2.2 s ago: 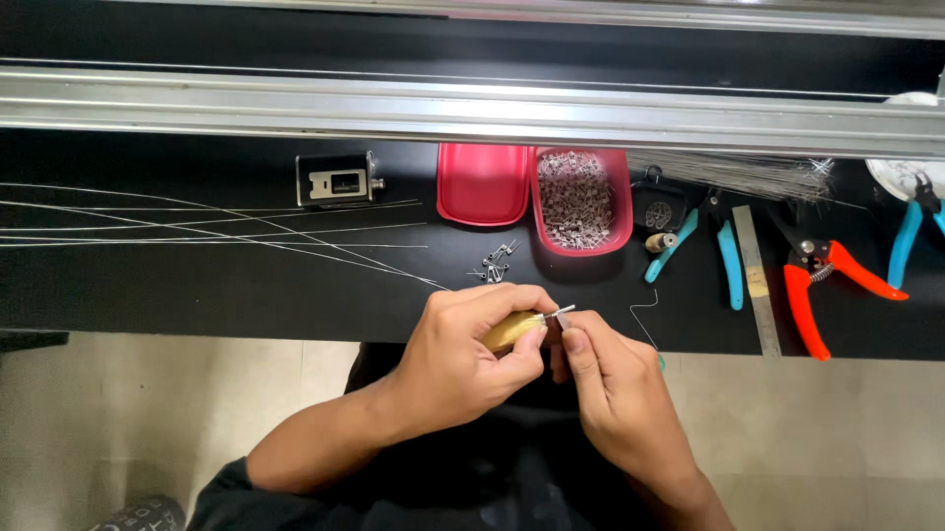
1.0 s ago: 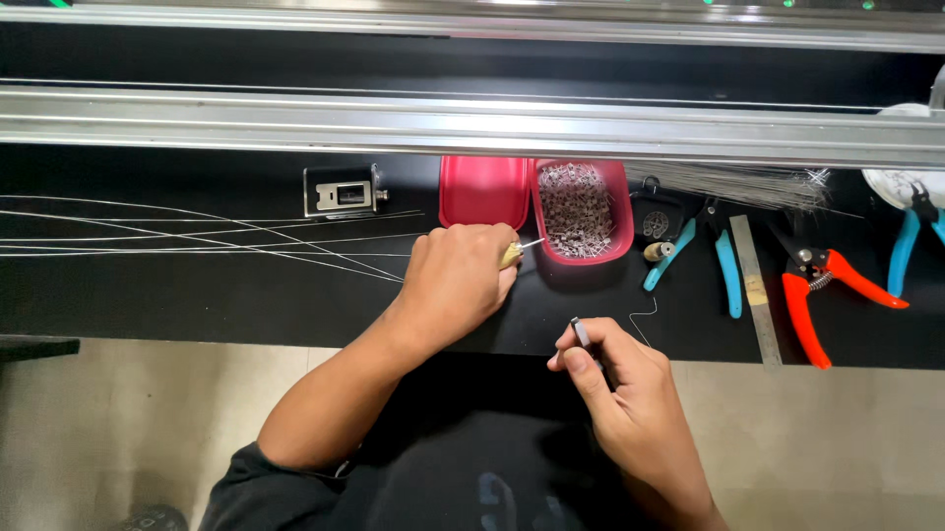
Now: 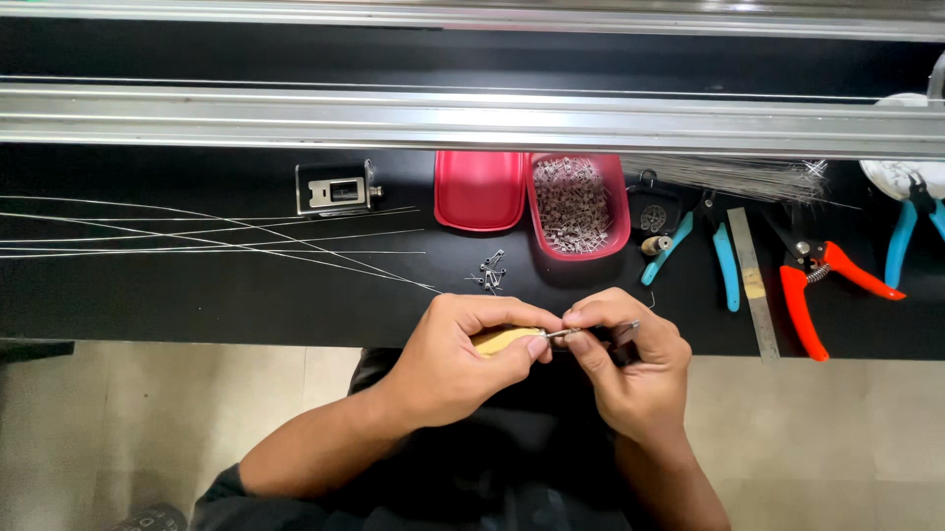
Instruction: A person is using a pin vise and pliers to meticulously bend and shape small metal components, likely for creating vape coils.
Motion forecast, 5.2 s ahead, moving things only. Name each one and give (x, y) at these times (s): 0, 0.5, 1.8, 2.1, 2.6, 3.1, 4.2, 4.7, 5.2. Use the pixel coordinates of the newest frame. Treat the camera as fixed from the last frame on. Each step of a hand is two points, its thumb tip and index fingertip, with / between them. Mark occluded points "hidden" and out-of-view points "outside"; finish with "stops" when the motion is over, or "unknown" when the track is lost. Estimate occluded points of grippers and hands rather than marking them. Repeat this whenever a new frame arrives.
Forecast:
wooden-handled pin vise: (514, 339) (511, 338) (518, 342) (521, 345) (521, 332) (501, 265) (516, 349) (517, 355) (507, 331)
black-handled flat-nose pliers: (620, 341) (570, 341) (562, 344) (562, 346) (571, 336) (589, 342) (636, 333) (619, 339) (604, 346)
small wire coil: (570, 332) (554, 319) (555, 326) (555, 331) (560, 318) hidden hidden hidden hidden
small wire coil: hidden hidden hidden hidden hidden hidden (578, 328) (564, 340) (550, 311)
left hand: (542, 342)/(563, 335) (532, 332)/(550, 310) (539, 340)/(549, 320) (539, 345)/(549, 325) (543, 336)/(554, 318) (497, 275)/(487, 274) (561, 362)/(559, 326) (541, 356)/(555, 338) (530, 324)/(542, 311)
right hand: (574, 330)/(572, 324) (573, 345)/(556, 321) (566, 350)/(548, 345) (564, 353)/(551, 355) (575, 337)/(556, 350) (596, 344)/(571, 359) (587, 325)/(590, 325) (565, 342)/(575, 329) (572, 360)/(566, 307)

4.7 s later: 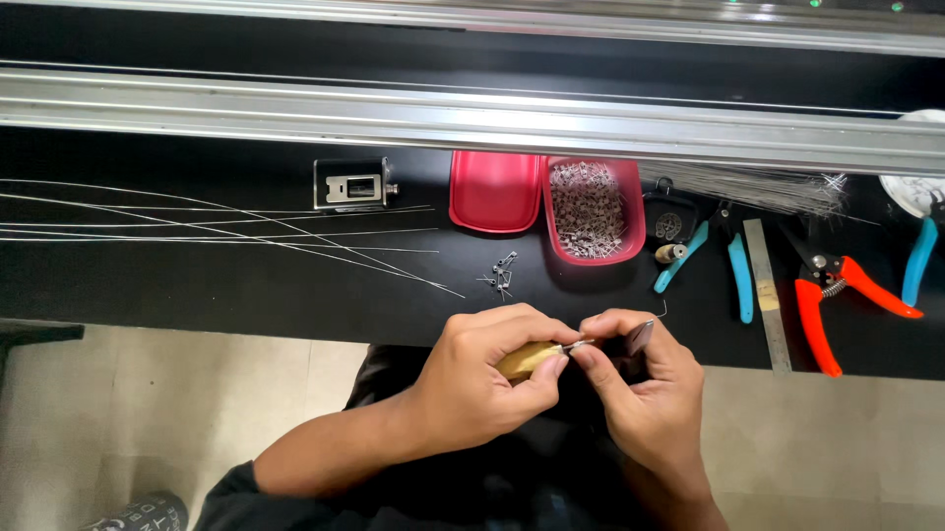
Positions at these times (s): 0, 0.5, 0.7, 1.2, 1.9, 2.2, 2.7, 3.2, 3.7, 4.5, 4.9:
wooden-handled pin vise: (533, 357) (525, 333) (530, 339) (531, 342) (543, 353) (538, 352) (530, 332) (497, 259) (507, 256) (528, 327) (536, 342)
black-handled flat-nose pliers: (635, 345) (620, 352) (592, 348) (574, 345) (578, 353) (584, 352) (632, 350) (634, 366) (626, 369) (666, 357) (680, 350)
small wire coil: (580, 344) (570, 314) (571, 322) (567, 326) (575, 339) (577, 336) (571, 317) hidden hidden hidden hidden
left hand: (558, 359)/(573, 341) (548, 327)/(561, 314) (551, 332)/(564, 319) (553, 336)/(565, 323) (561, 352)/(572, 330) (558, 353)/(569, 331) (555, 337)/(569, 318) (495, 271)/(510, 248) (500, 268)/(493, 265) (580, 349)/(576, 333) (586, 359)/(590, 301)
right hand: (580, 347)/(590, 333) (587, 364)/(582, 311) (589, 356)/(575, 329) (579, 355)/(564, 357) (583, 359)/(575, 387) (590, 357)/(568, 357) (615, 356)/(600, 354) (620, 392)/(599, 312) (611, 393)/(582, 325) (614, 356)/(601, 328) (616, 343)/(626, 339)

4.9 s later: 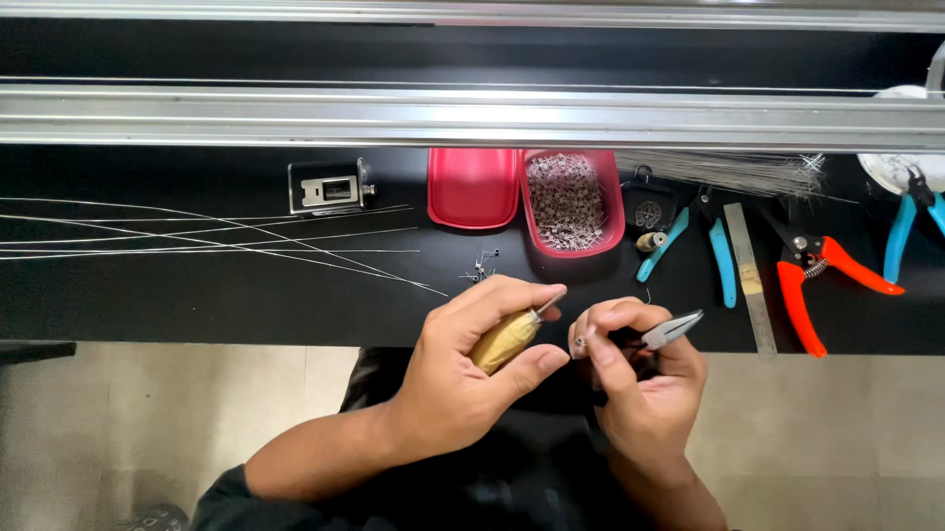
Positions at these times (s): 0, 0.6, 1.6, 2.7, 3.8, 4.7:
wooden-handled pin vise: (509, 336) (528, 357) (511, 326) (505, 340) (511, 338) (463, 246)
black-handled flat-nose pliers: (656, 338) (654, 340) (575, 344) (556, 342) (557, 335) (598, 372)
small wire coil: (580, 342) (597, 328) (566, 317) (545, 325) (550, 316) hidden
left hand: (560, 352)/(563, 293) (557, 355)/(586, 325) (558, 352)/(559, 313) (528, 339)/(538, 319) (532, 336)/(542, 314) (483, 255)/(494, 213)
right hand: (593, 334)/(603, 329) (604, 330)/(608, 328) (578, 351)/(553, 358) (562, 350)/(543, 347) (561, 344)/(545, 330) (564, 373)/(567, 369)

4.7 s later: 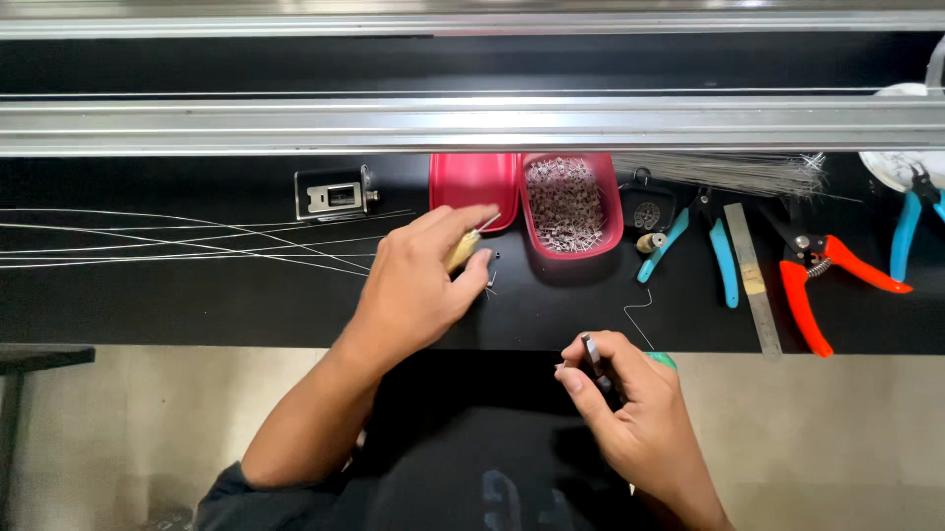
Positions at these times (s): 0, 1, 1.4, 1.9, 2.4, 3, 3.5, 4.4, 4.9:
wooden-handled pin vise: (465, 246) (504, 333) (502, 349) (507, 349) (495, 327) (507, 327) (498, 338) (510, 337) (509, 280)
black-handled flat-nose pliers: (600, 370) (612, 334) (638, 335) (622, 343) (577, 357) (560, 332) (552, 338) (560, 340) (591, 345)
small wire coil: hidden (565, 329) (579, 329) (562, 333) (541, 309) (551, 312) (537, 317) (552, 323) (542, 273)
left hand: (484, 256)/(495, 214) (551, 334)/(552, 323) (540, 356)/(552, 327) (535, 350)/(552, 329) (520, 325)/(534, 308) (525, 324)/(540, 319) (519, 329)/(530, 315) (531, 342)/(543, 320) (523, 290)/(542, 272)
right hand: (566, 371)/(568, 368) (568, 336)/(561, 321) (589, 327)/(590, 327) (572, 335)/(569, 329) (541, 363)/(548, 341) (566, 341)/(545, 344) (555, 349)/(540, 329) (564, 345)/(559, 368) (583, 355)/(557, 345)

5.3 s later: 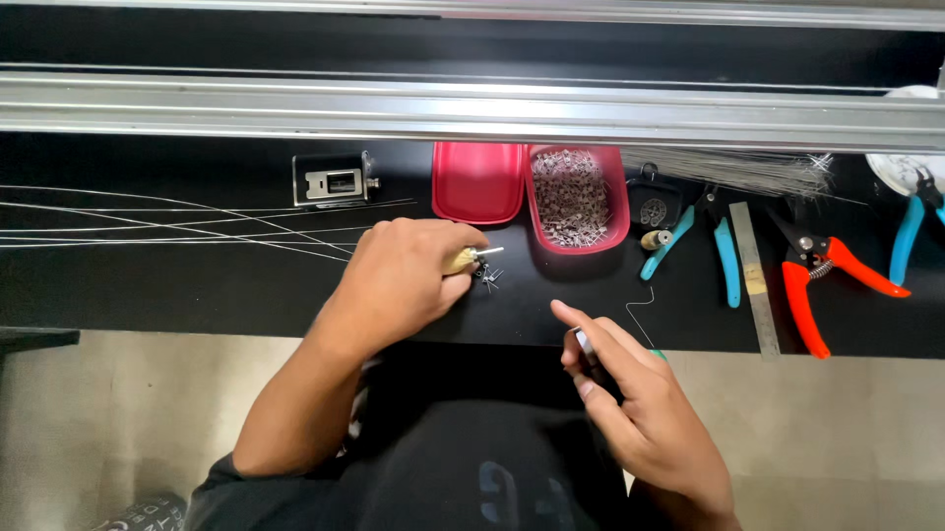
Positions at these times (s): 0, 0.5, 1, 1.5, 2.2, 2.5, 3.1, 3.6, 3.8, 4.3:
wooden-handled pin vise: (464, 260) (479, 268) (516, 345) (516, 345) (509, 342) (525, 338) (517, 341) (512, 340) (518, 332) (513, 338)
black-handled flat-nose pliers: (591, 358) (620, 324) (656, 344) (643, 342) (570, 339) (572, 339) (559, 340) (565, 339) (570, 338) (559, 342)
small wire coil: hidden (521, 259) (586, 324) (574, 332) (555, 321) (560, 320) (549, 317) (554, 319) (563, 316) (549, 318)
left hand: (469, 272)/(481, 246) (509, 266)/(514, 265) (550, 346)/(578, 319) (548, 348)/(570, 335) (533, 338)/(550, 318) (531, 329)/(552, 314) stops
right hand: (581, 375)/(554, 307) (596, 324)/(578, 302) (597, 327)/(593, 320) (581, 336)/(585, 312) (575, 349)/(553, 330) (578, 348)/(550, 343) (565, 348)/(547, 337) (572, 348)/(549, 339) (577, 347)/(549, 348) (563, 350)/(546, 334)

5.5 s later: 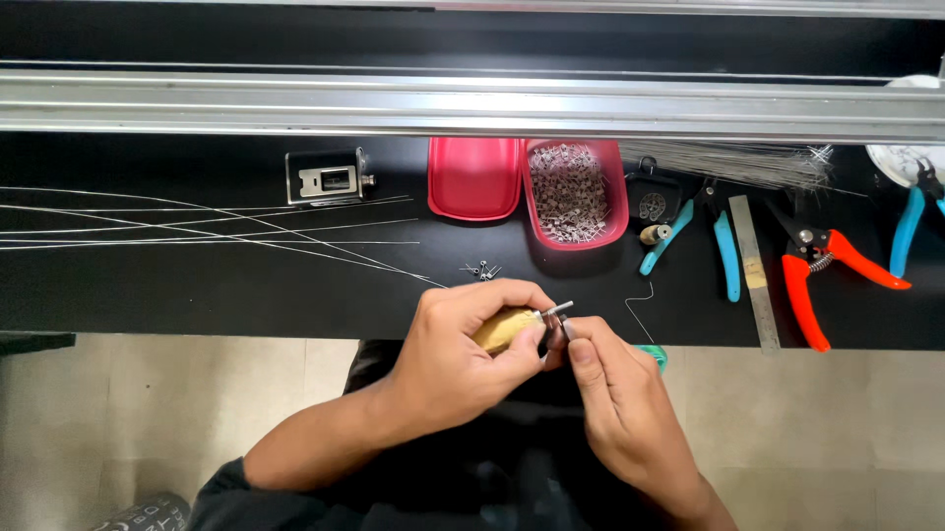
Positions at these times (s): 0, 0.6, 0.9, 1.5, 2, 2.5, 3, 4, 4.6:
wooden-handled pin vise: (509, 327) (491, 265) (493, 271) (508, 352) (507, 352) (500, 346) (498, 339) (514, 343) (517, 248)
black-handled flat-nose pliers: (569, 335) (571, 352) (614, 340) (665, 342) (606, 345) (558, 339) (557, 341) (557, 339) (596, 338)
small wire coil: hidden hidden (548, 277) (580, 341) (554, 335) (543, 322) (537, 316) (548, 326) (559, 223)
left hand: (534, 331)/(547, 312) (495, 279)/(475, 275) (539, 271)/(533, 279) (547, 362)/(567, 326) (531, 349)/(551, 330) (521, 337)/(538, 317) (517, 334)/(530, 313) (536, 343)/(546, 323) (531, 249)/(570, 192)
right hand: (578, 343)/(551, 351) (567, 360)/(552, 379) (556, 337)/(567, 333) (594, 340)/(602, 339) (552, 362)/(579, 293) (562, 347)/(543, 331) (561, 351)/(541, 326) (564, 349)/(547, 354) (611, 338)/(570, 341)

